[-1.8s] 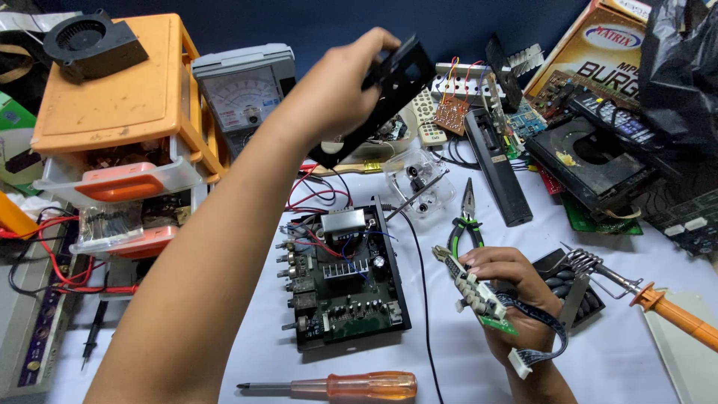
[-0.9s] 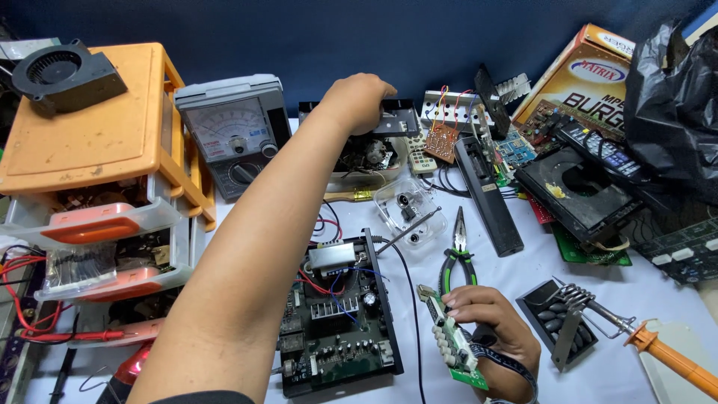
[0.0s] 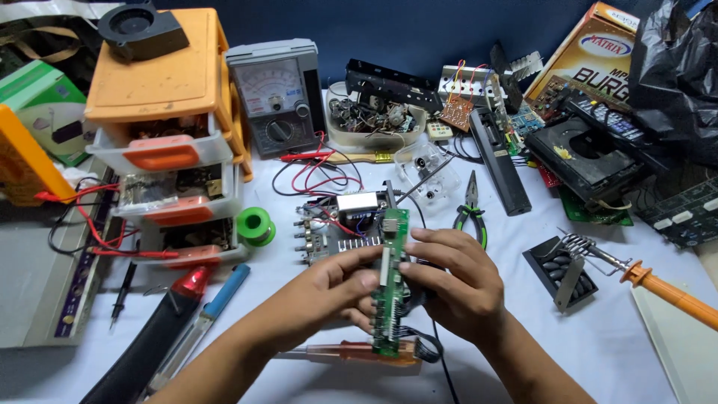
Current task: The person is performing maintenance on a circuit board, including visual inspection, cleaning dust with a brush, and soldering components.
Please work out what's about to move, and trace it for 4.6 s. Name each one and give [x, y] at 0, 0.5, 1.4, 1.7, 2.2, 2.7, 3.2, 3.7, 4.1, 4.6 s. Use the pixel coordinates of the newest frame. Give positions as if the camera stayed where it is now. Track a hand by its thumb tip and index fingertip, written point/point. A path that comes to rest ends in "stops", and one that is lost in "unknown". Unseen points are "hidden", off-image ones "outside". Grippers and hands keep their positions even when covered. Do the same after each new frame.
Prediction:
narrow green circuit board with ribbon cables: [390, 283] [334, 244] [321, 272] [322, 271] [324, 274] [328, 271] [333, 274] [331, 275] [325, 270] [327, 269]
left hand: [375, 281]/[398, 249] [334, 246]/[323, 213] [340, 281]/[321, 260] [340, 281]/[322, 260] [344, 286]/[331, 257] [342, 283]/[331, 256] [345, 286]/[331, 257] [344, 286]/[330, 259] [339, 284]/[324, 244] [324, 278]/[324, 242]
right hand: [414, 279]/[402, 267] [411, 271]/[412, 262] [375, 297]/[379, 265] [374, 298]/[378, 268] [383, 292]/[382, 273] [380, 291]/[375, 268] [382, 300]/[376, 287] [381, 299]/[372, 292] [378, 314]/[389, 284] [375, 302]/[387, 270]

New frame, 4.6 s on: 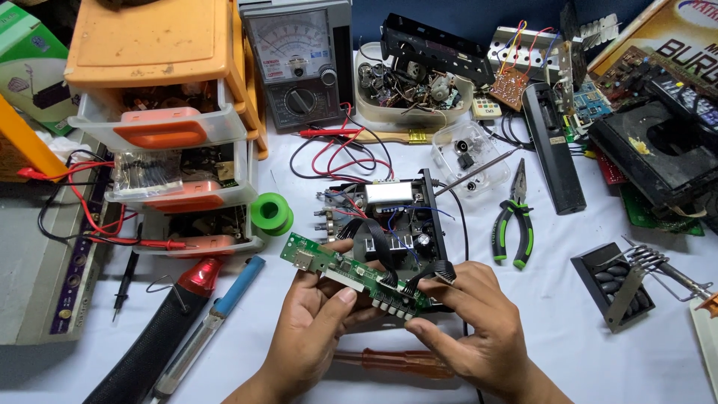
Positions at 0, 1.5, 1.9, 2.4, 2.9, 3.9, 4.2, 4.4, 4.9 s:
narrow green circuit board with ribbon cables: [353, 278] [362, 283] [361, 283] [358, 282] [313, 258] [275, 238] [285, 235] [292, 235] [300, 233]
left hand: [350, 290]/[350, 244] [364, 291]/[351, 266] [362, 292]/[351, 266] [361, 293]/[351, 263] [311, 272]/[306, 225] [266, 249]/[259, 198] [273, 245]/[273, 202] [282, 243]/[286, 200] [290, 247]/[296, 207]
right hand: [409, 323]/[425, 285] [427, 309]/[421, 277] [427, 312]/[423, 275] [424, 314]/[423, 273] [470, 283]/[471, 256] [458, 263]/[461, 243] [437, 271]/[451, 228] [433, 273]/[445, 233] [436, 273]/[444, 238]

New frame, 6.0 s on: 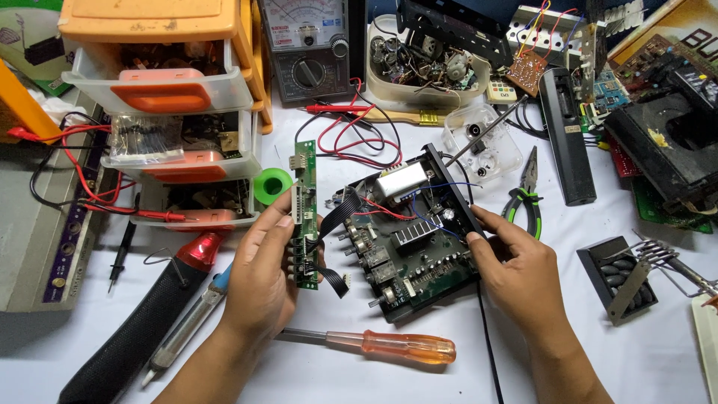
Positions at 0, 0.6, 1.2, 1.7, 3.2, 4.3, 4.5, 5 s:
narrow green circuit board with ribbon cables: [305, 214] [323, 223] [362, 252] [375, 256] [390, 302] [388, 279] [389, 283] [396, 318]
left hand: [290, 219]/[296, 188] [308, 225]/[320, 194] [348, 252]/[365, 221] [379, 308]/[380, 226] [387, 306]/[410, 278] [371, 275]/[387, 247] [369, 270]/[384, 241] [372, 260]/[392, 255]
right hand: [474, 239]/[474, 208] [474, 247]/[473, 232] [427, 275]/[433, 248] [431, 282]/[429, 256] [400, 313]/[409, 275] [401, 308]/[403, 284] [398, 306]/[399, 286] [400, 309]/[398, 308]

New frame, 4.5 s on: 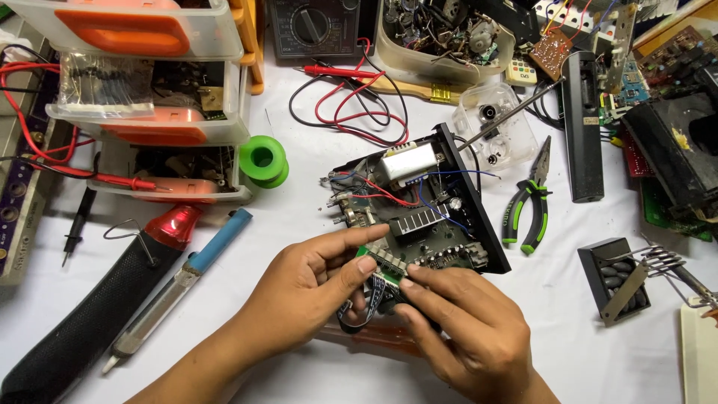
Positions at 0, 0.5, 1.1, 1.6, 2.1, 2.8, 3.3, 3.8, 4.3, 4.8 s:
narrow green circuit board with ribbon cables: [393, 281] [399, 320] [394, 320] [426, 291] [494, 170] [473, 151] [456, 201] [448, 234] [447, 249] [447, 251]
left hand: [371, 265]/[388, 231] [375, 254]/[396, 248] [371, 253]/[397, 242] [376, 263]/[390, 222] [474, 199]/[481, 166] [468, 159]/[476, 135] [444, 200]/[446, 195] [438, 203]/[444, 205] [433, 231]/[441, 211] [433, 235]/[441, 212]
right hand: [402, 308]/[405, 286] [404, 311]/[402, 310] [402, 315]/[399, 311] [440, 289]/[443, 287] [510, 203]/[514, 188] [498, 144]/[498, 149] [474, 205]/[471, 203] [460, 235]/[458, 229] [460, 242]/[460, 236] [466, 242]/[464, 239]

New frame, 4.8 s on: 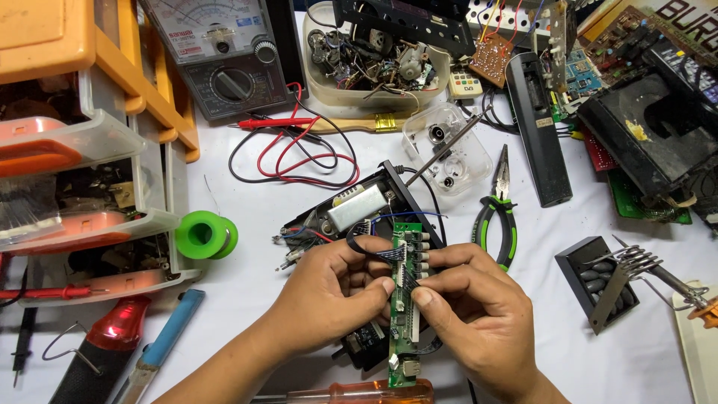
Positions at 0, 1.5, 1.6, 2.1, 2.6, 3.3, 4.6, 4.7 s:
left hand: [390, 286]/[398, 257] [384, 251]/[390, 278] [384, 251]/[389, 280] [384, 250]/[388, 282] [384, 251]/[390, 279] stops

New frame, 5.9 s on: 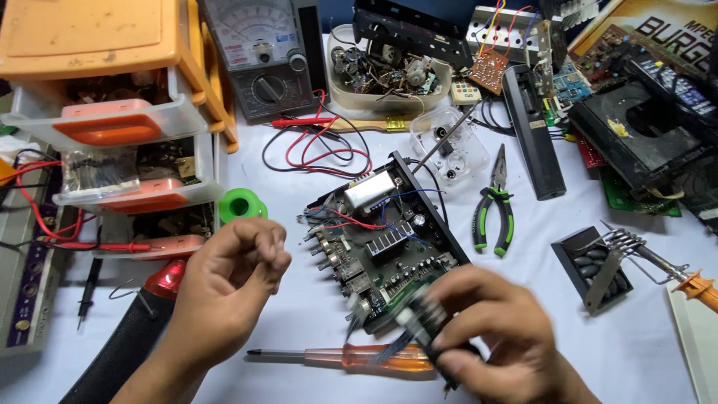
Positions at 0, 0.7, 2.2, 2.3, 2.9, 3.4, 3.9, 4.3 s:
narrow green circuit board with ribbon cables: [432, 328] [350, 382] [348, 375] stops
left hand: [284, 256]/[271, 261] [301, 287]/[273, 290] [307, 292]/[294, 286] [306, 290]/[294, 286] [289, 274]/[288, 269] [278, 268]/[279, 280] [271, 260]/[271, 236] [277, 265]/[289, 256]
right hand: [446, 355]/[440, 346] [371, 392]/[385, 391] [370, 376]/[395, 381] [371, 378]/[390, 383] [371, 381]/[382, 383] [373, 385]/[381, 387] stops

